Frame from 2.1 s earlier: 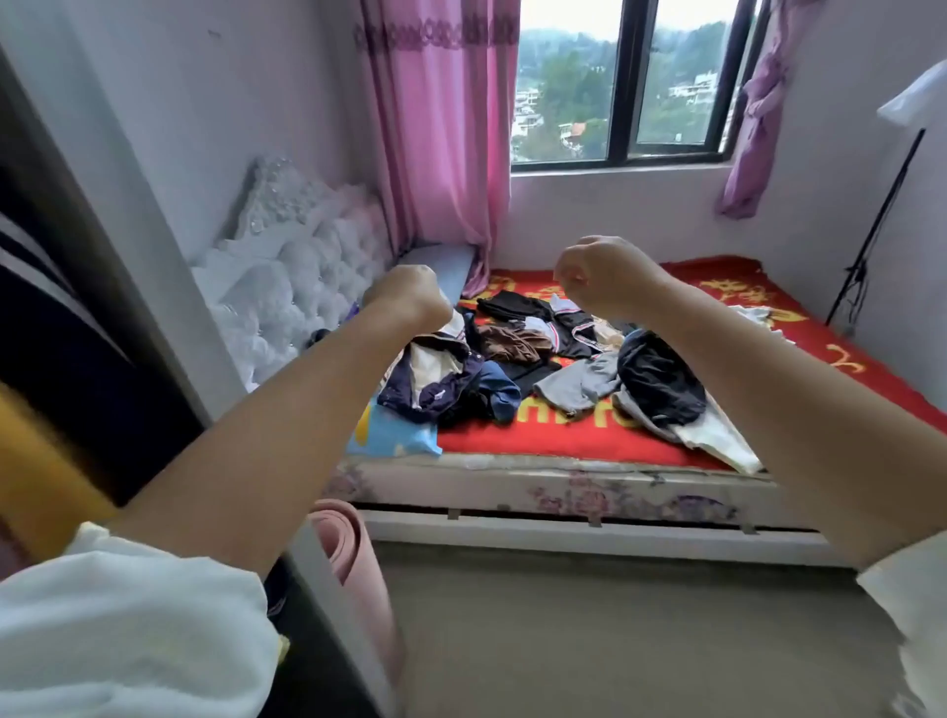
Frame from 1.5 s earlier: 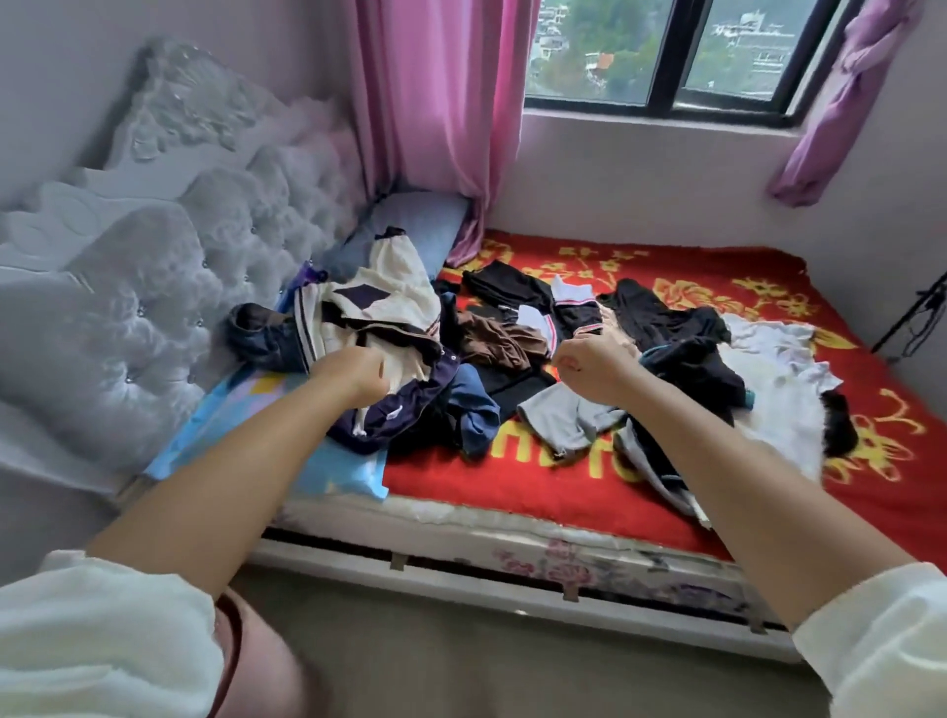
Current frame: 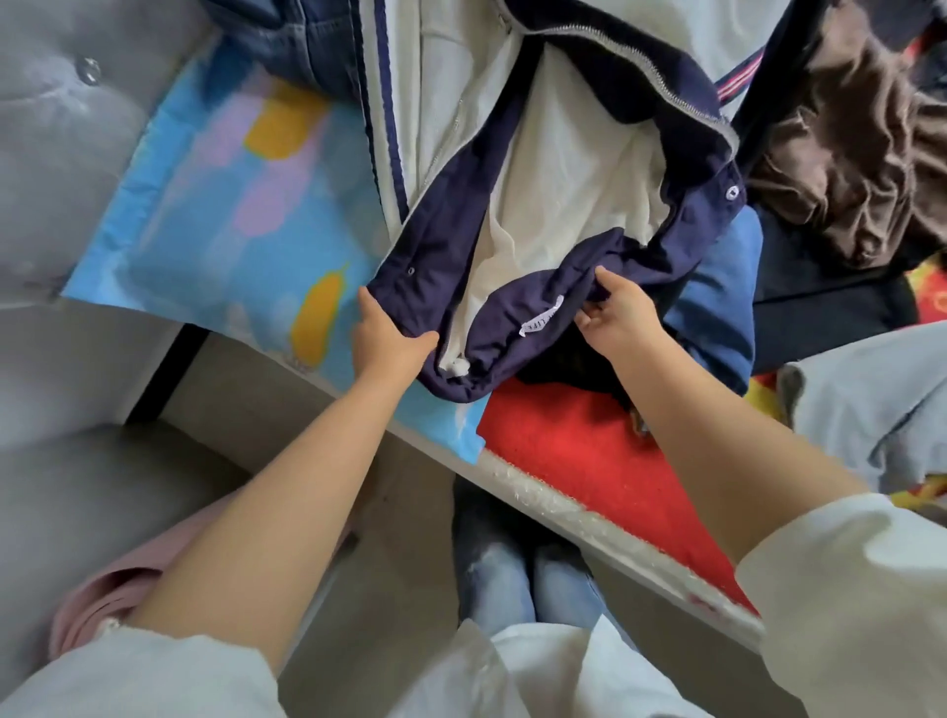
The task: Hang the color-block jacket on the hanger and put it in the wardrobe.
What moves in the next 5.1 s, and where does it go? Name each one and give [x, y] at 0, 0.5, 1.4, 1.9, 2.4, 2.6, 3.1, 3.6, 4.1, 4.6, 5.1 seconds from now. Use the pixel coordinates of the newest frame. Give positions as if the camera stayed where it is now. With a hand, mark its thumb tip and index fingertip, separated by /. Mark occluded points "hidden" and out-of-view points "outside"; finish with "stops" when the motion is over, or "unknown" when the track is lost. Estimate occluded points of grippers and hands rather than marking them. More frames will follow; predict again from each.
navy and white color-block jacket: [547, 178] [574, 118] outside outside hidden hidden hidden hidden hidden hidden hidden
left hand: [433, 331]/[366, 287] [447, 308]/[397, 281] unknown
right hand: [584, 270]/[579, 269] [724, 145]/[713, 161] unknown

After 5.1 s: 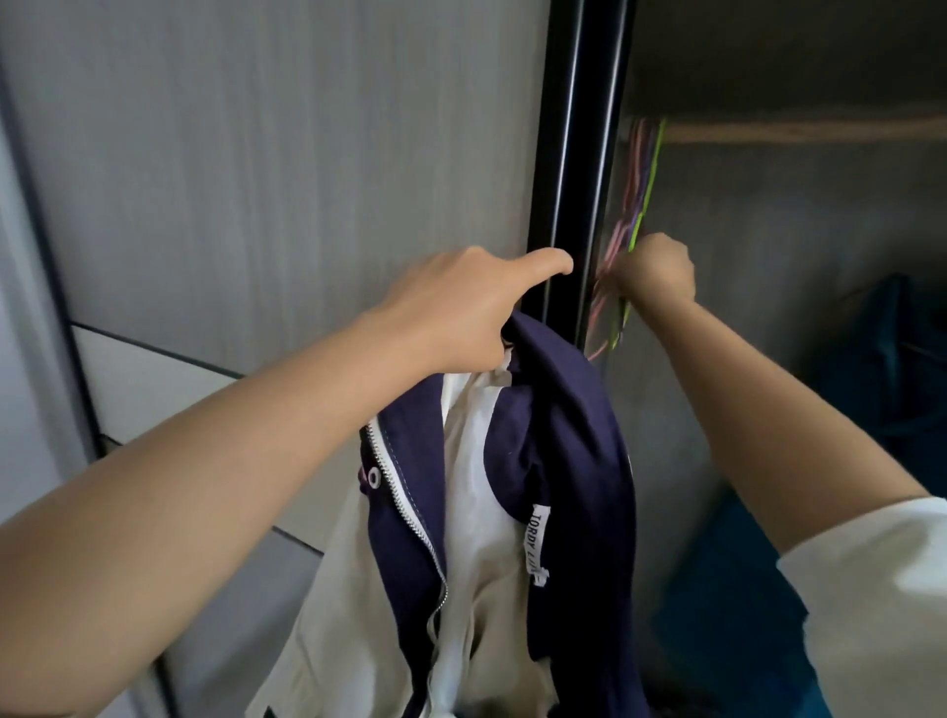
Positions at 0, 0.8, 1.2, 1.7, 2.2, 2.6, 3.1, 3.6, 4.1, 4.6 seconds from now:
navy and white color-block jacket: [473, 548] [480, 685] outside outside hidden hidden hidden hidden hidden hidden
lime green hanger: [633, 244] [836, 384] outside outside hidden outside hidden outside outside outside
left hand: [484, 324]/[572, 246] [499, 369]/[572, 265] [582, 629]/[592, 595] outside outside outside unknown
right hand: [629, 254]/[640, 260] [914, 415]/[905, 420] outside unknown

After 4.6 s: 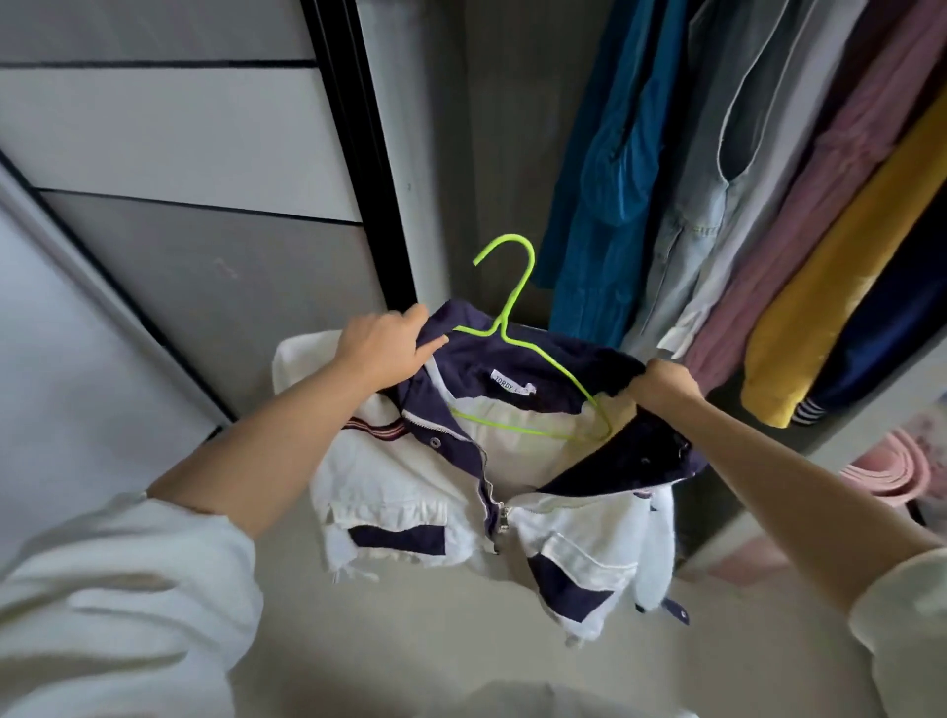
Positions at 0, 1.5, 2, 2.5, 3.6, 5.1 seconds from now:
navy and white color-block jacket: [488, 466] [504, 432] [524, 417] [591, 421] [665, 363] [614, 206]
lime green hanger: [511, 370] [532, 259] [554, 257] [645, 246] [761, 218] outside
left hand: [441, 330]/[410, 310] [439, 230]/[410, 218] [459, 221]/[432, 218] [498, 254]/[450, 253] [632, 93]/[633, 125] outside
right hand: [633, 384]/[647, 378] [717, 365]/[702, 383] [679, 349]/[688, 354] [730, 257]/[711, 255] [819, 252]/[811, 239] [721, 2]/[726, 13]

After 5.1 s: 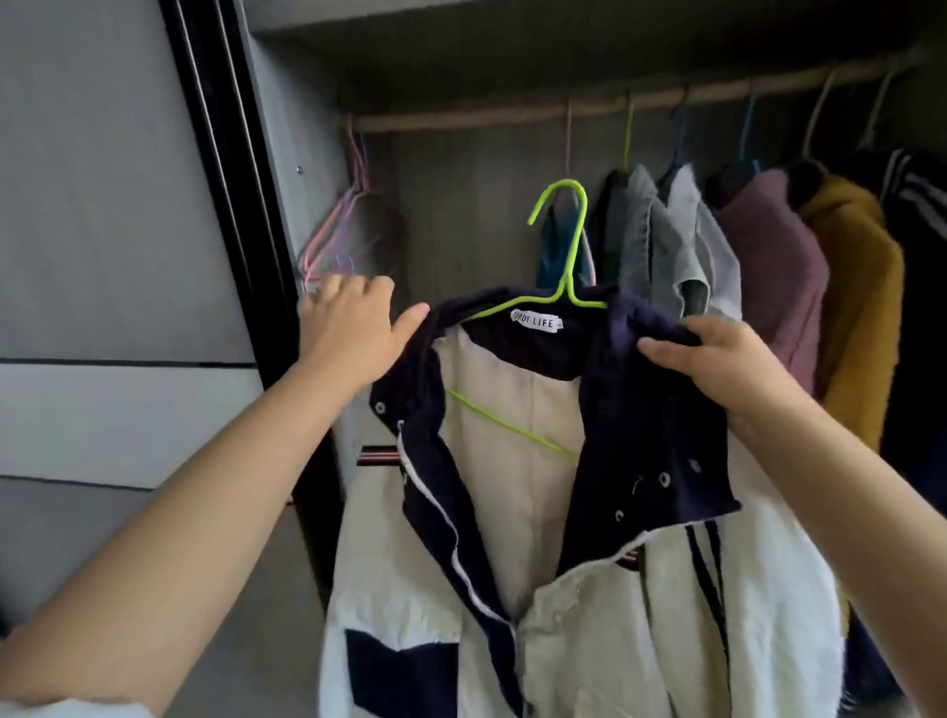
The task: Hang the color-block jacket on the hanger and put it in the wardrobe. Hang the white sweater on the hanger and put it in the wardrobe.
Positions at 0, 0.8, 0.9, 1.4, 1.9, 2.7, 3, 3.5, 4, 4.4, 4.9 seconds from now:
navy and white color-block jacket: [570, 526] [469, 343] [474, 348] [508, 366] [500, 384] stops
lime green hanger: [550, 333] [505, 107] [501, 120] [505, 153] [506, 141] stops
left hand: [420, 302]/[381, 277] [284, 226]/[283, 238] [284, 231]/[280, 241] [290, 243]/[286, 247] [471, 281]/[471, 275] outside outside outside unknown
right hand: [630, 348]/[637, 356] [482, 152]/[503, 155] [478, 160]/[492, 166] [487, 208]/[506, 213] [554, 253]/[573, 259] unknown

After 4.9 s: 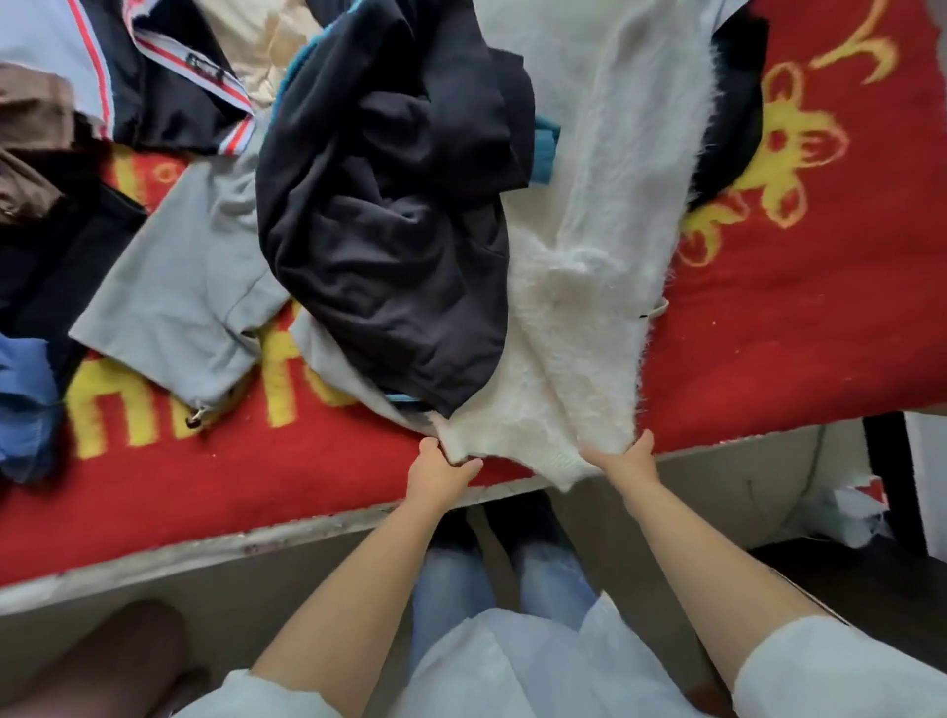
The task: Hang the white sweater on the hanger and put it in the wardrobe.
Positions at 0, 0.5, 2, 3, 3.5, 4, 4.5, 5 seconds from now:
fuzzy white sweater: [577, 252] [581, 219] [176, 584] hidden hidden hidden hidden hidden
left hand: [477, 458]/[442, 445] [451, 392]/[460, 415] unknown
right hand: [578, 449]/[640, 432] [631, 376]/[620, 367] unknown

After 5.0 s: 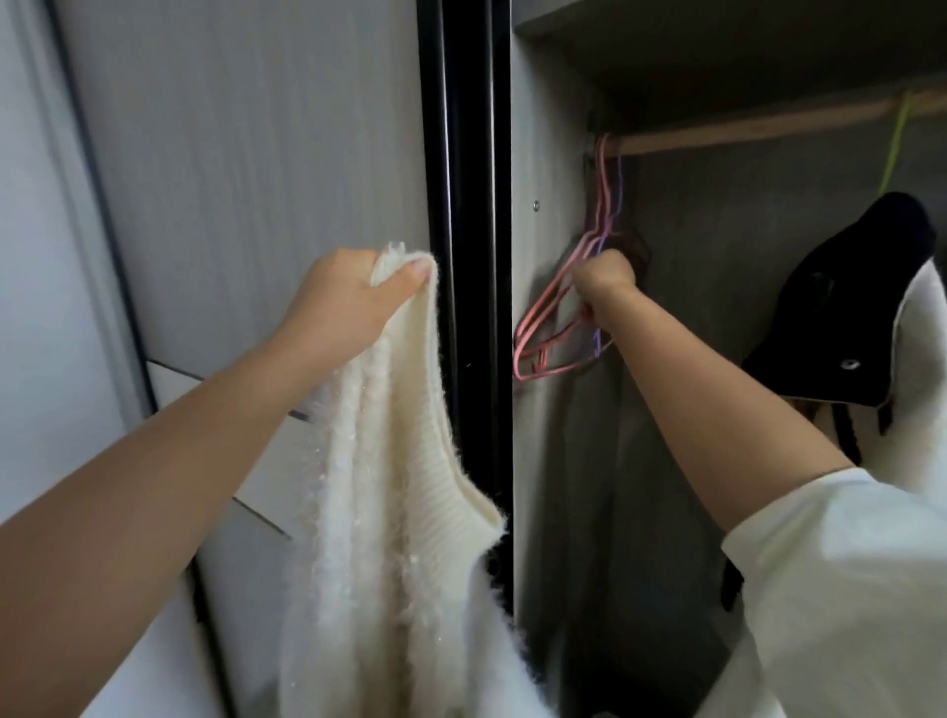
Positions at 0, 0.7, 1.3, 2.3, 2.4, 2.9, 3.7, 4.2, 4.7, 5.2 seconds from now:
fuzzy white sweater: [392, 511] outside hidden hidden hidden hidden hidden hidden hidden hidden
purple hanger: [601, 274] [891, 457] hidden hidden hidden hidden hidden hidden hidden hidden
left hand: [421, 251]/[370, 296] [562, 453]/[452, 520] outside unknown
right hand: [579, 270]/[567, 285] outside unknown

